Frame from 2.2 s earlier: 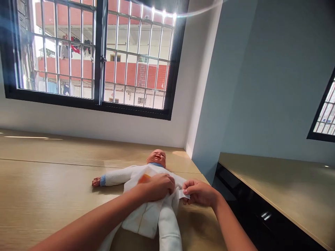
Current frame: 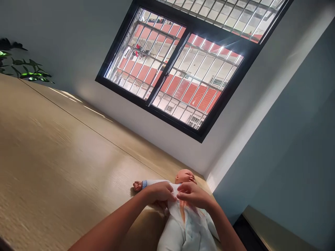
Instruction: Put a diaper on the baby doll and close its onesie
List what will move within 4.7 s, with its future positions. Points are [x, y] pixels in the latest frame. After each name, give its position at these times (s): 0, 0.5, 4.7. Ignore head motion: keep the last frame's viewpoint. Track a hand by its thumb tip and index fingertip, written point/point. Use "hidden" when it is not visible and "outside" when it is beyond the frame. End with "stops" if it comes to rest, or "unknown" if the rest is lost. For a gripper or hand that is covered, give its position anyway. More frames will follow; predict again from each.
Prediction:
baby doll in white onesie: [182, 206] [183, 207] [188, 211]
white disposable diaper: [192, 223] [191, 226] [203, 235]
left hand: [176, 202]/[172, 200] [179, 190]/[179, 192] [167, 213]/[171, 213]
right hand: [178, 195]/[181, 197] [175, 196]/[178, 197] [188, 201]/[191, 204]

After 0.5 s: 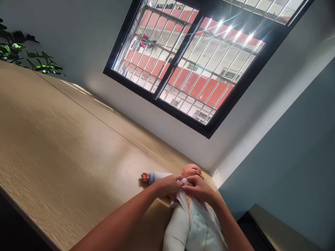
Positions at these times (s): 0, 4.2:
white disposable diaper: [198, 220] [211, 228]
left hand: [186, 184]/[186, 186] [174, 204]/[178, 205]
right hand: [182, 189]/[185, 191] [196, 195]/[198, 199]

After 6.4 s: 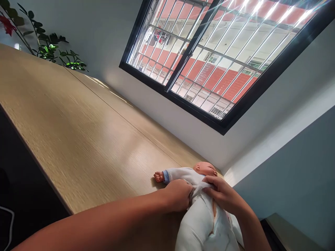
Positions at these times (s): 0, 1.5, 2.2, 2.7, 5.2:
baby doll in white onesie: [202, 199] [205, 191] [206, 191] [214, 195] [214, 195]
white disposable diaper: [219, 227] [204, 208] [187, 200] [203, 213] [200, 209]
left hand: [191, 203]/[189, 204] [180, 185]/[179, 180] [183, 185]/[179, 177] unknown
right hand: [204, 188]/[206, 192] [195, 187]/[194, 188] [190, 194]/[182, 193] [196, 193]/[194, 172] [214, 191]/[219, 207]

